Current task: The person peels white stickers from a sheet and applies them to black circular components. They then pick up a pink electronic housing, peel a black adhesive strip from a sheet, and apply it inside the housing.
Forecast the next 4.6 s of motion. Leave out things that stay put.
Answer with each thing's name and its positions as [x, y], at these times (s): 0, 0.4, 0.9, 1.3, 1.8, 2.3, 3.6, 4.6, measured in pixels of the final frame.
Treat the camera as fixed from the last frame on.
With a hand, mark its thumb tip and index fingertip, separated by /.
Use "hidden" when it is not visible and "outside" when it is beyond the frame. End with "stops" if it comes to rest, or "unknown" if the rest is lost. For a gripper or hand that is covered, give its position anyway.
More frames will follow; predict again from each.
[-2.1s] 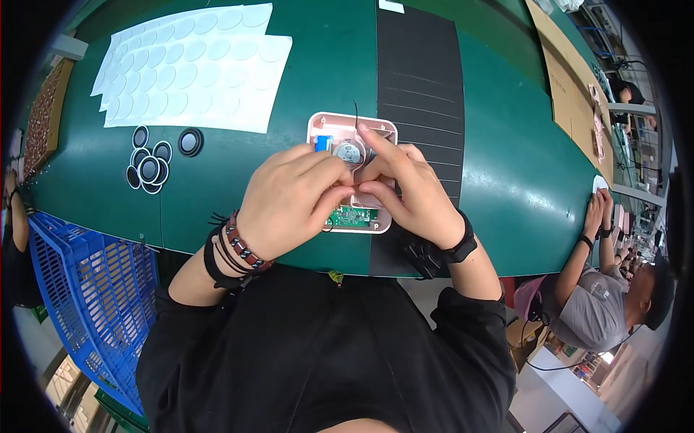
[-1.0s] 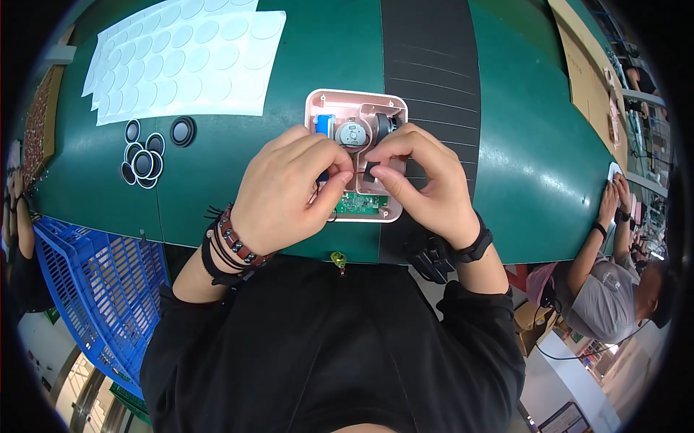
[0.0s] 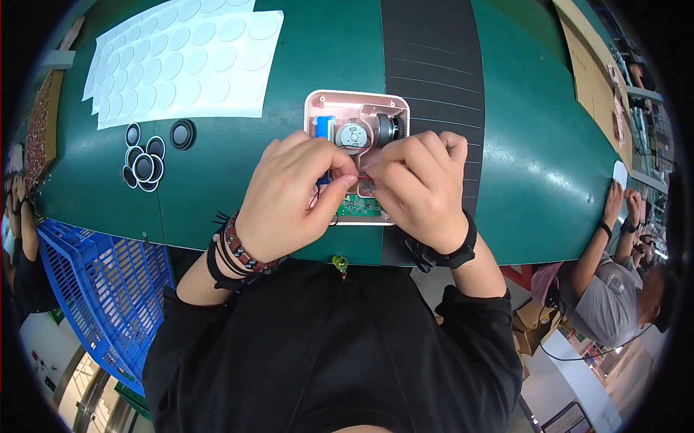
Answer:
pink electronic housing: [356, 158] [356, 158] [356, 158] [356, 158] [356, 158] [356, 158] [356, 158] [459, 144]
left hand: [348, 179]/[342, 176] [352, 175]/[349, 173] [351, 179]/[349, 177] [351, 181]/[352, 177] [353, 175]/[343, 176] [354, 173]/[346, 172] [341, 179]/[337, 179] [410, 260]/[436, 253]
right hand: [380, 178]/[377, 168] [385, 172]/[381, 170] [372, 183]/[380, 176] [374, 179]/[383, 169] [378, 177]/[376, 166] [373, 176]/[374, 167] [361, 187]/[368, 182] [462, 209]/[467, 201]

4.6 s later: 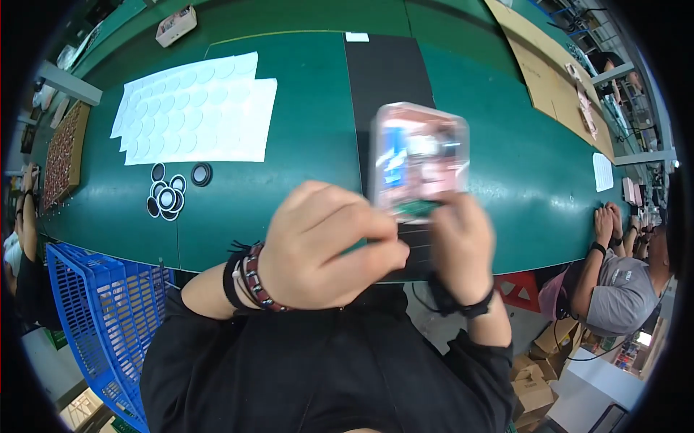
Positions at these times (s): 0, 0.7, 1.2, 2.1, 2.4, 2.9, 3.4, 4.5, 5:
pink electronic housing: [420, 162] [557, 154] stops
pink electronic housing: [176, 26] [176, 26] [176, 26] [176, 26] outside [336, 128] [343, 150] stops
black adhesive strip: hidden hidden [386, 49] [449, 61] [486, 88] [389, 98] [349, 102] [346, 153] [350, 165]
left hand: [383, 247]/[397, 229] [396, 105]/[386, 74] [390, 108]/[371, 74] [348, 19]/[337, 8] [279, 5]/[280, 3] [351, 182]/[352, 174] [343, 174]/[335, 164] [332, 165]/[331, 164] [335, 164]/[335, 162]
right hand: [438, 222]/[439, 212] [405, 61]/[392, 47] [394, 51]/[387, 47] [445, 73]/[448, 68] [476, 114]/[488, 94] [384, 164]/[389, 102] [358, 171]/[348, 114] [353, 163]/[357, 145] [361, 167]/[360, 164]

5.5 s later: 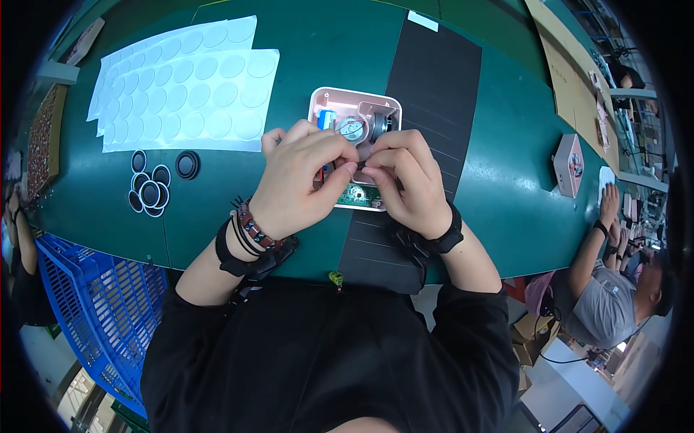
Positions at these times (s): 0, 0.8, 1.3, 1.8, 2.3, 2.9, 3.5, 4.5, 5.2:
pink electronic housing: [354, 148] [354, 148] [354, 148] [354, 148] [354, 148] [354, 148] [354, 148] [353, 149] [551, 129]
black adhesive strip: [360, 166] [360, 162] [361, 165] [361, 165] [357, 173] [354, 175] [352, 171] [352, 153] hidden
left hand: [347, 167]/[346, 166] [347, 172]/[343, 168] [346, 168]/[344, 167] [343, 163]/[347, 163] [346, 173]/[343, 170] [342, 174]/[336, 175] [339, 171]/[334, 171] [320, 166]/[313, 159] [317, 121]/[331, 94]
right hand: [368, 170]/[373, 164] [371, 163]/[373, 154] [364, 172]/[366, 156] [363, 168]/[370, 159] [367, 173]/[369, 173] [357, 182]/[365, 173] [356, 180]/[361, 171] [366, 181]/[377, 165] [543, 150]/[548, 136]

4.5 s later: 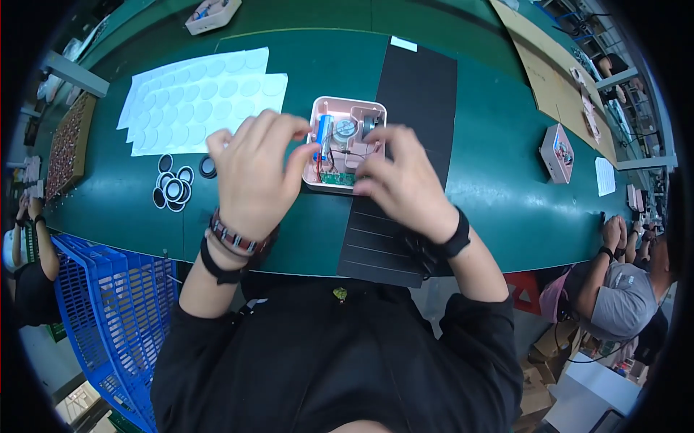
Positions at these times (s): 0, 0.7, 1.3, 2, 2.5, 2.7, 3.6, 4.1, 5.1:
pink electronic housing: [345, 145] [532, 123] stops
pink electronic housing: [213, 14] [213, 14] outside [357, 145] stops
black adhesive strip: hidden hidden [424, 53] [444, 46] [376, 216] [373, 227] [360, 109] [374, 102] [359, 159]
left hand: [317, 156]/[311, 149] [317, 132]/[327, 109] [306, 16]/outside [391, 214]/[397, 184] [377, 234]/[363, 214] [371, 237]/[357, 220] [334, 157]/[341, 148] [341, 167]/[345, 159] [344, 164]/[343, 160]
right hand: [360, 178]/[368, 161] [530, 144]/[532, 131] [427, 69]/[422, 53] [443, 35]/[443, 37] [373, 226]/[380, 212] [376, 229]/[379, 215] [372, 167]/[365, 121] [371, 167]/[375, 109] [370, 163]/[358, 106]

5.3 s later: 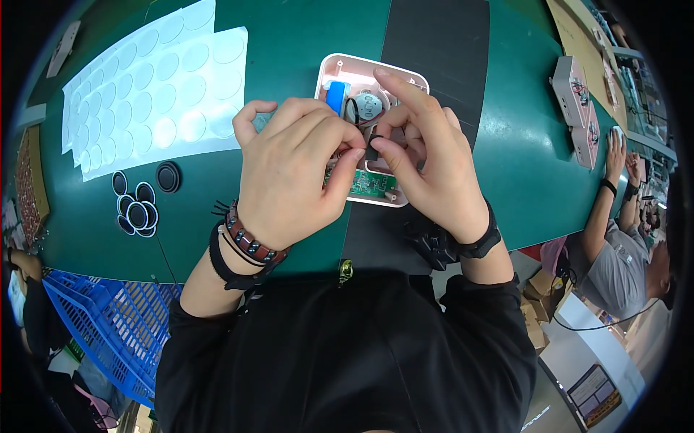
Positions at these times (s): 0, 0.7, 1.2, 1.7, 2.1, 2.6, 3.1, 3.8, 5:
left hand: [349, 150]/[349, 148] [354, 148]/[351, 145] [359, 143]/[358, 140] [358, 152]/[361, 142] [363, 146]/[359, 146] [362, 152]/[353, 147] [363, 153]/[359, 151] [352, 156]/[350, 154] [356, 172]/[345, 161]
right hand: [382, 146]/[376, 75] [387, 150]/[392, 142] [393, 147]/[393, 140] [385, 149]/[392, 142] [386, 152]/[385, 130] [376, 151]/[382, 146] [378, 148]/[393, 149] [372, 160]/[388, 158] [380, 179]/[389, 164]

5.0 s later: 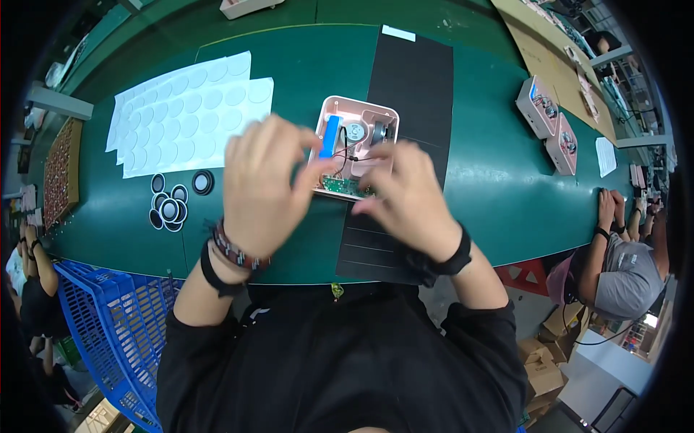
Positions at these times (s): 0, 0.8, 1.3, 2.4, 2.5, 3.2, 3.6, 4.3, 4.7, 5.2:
pink electronic housing: [354, 148] [505, 82] [533, 93] stops
pink electronic housing: [249, 5] outside outside [377, 171] [375, 169] [377, 173] [384, 177] [382, 201] stops
black adhesive strip: hidden hidden hidden [454, 30] [453, 34] [439, 184] [464, 117] [391, 132] [385, 139] [390, 191]
left hand: [335, 174]/[326, 162] [297, 2]/outside [342, 18]/[350, 9] [394, 217]/[394, 196] [392, 212]/[389, 189] [374, 207]/[376, 184] [359, 154]/[351, 143] [371, 199]/[369, 191] [370, 194]/[365, 193] [369, 194]/[363, 193]
right hand: [362, 192]/[366, 176] [506, 112]/[518, 107] [502, 113]/[511, 100] [454, 30]/[454, 31] [456, 30]/[456, 32] [426, 219]/[437, 194] [428, 174]/[454, 124] [398, 193]/[389, 144] [393, 194]/[384, 152] [390, 194]/[376, 148]

